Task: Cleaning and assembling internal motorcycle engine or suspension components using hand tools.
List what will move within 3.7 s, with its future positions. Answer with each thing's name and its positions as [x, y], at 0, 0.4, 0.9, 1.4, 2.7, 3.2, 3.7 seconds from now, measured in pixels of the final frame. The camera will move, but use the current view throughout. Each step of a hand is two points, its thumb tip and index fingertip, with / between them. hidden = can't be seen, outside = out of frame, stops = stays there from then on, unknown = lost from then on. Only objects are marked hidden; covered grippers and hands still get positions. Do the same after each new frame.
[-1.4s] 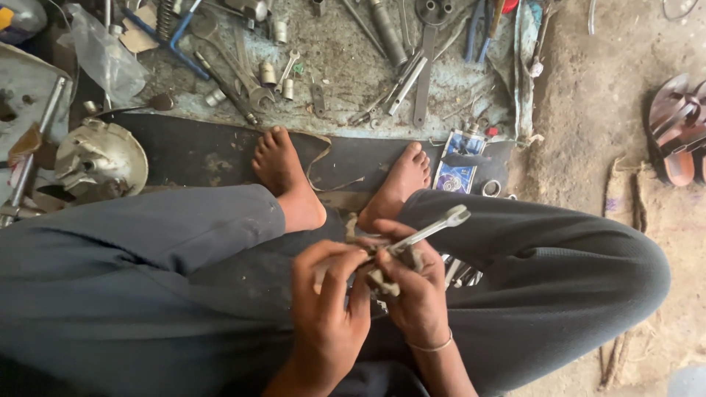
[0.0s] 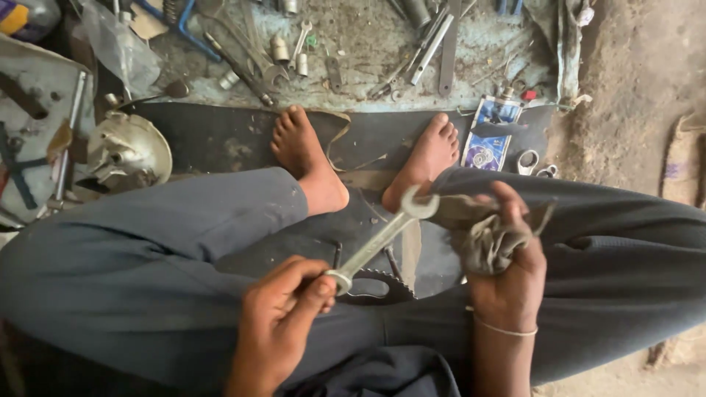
silver open-end wrench: [381, 239] [423, 241] [377, 288] outside hidden hidden hidden
dirty grey rag: [490, 238] [397, 275] [385, 318] [357, 305] hidden hidden hidden
blue and white grease pouch: [491, 135] [491, 135] [491, 135] [491, 135] [493, 140] [528, 117] [644, 38]
left hand: [330, 279]/[333, 279] [364, 281]/[347, 275] [380, 264]/[386, 262] outside [491, 109]/[495, 95] [516, 88]/[520, 78] [558, 66]/[546, 58]
right hand: [520, 209]/[501, 185] [397, 251]/[390, 226] [359, 319]/[374, 284] [402, 324]/[402, 294] unknown

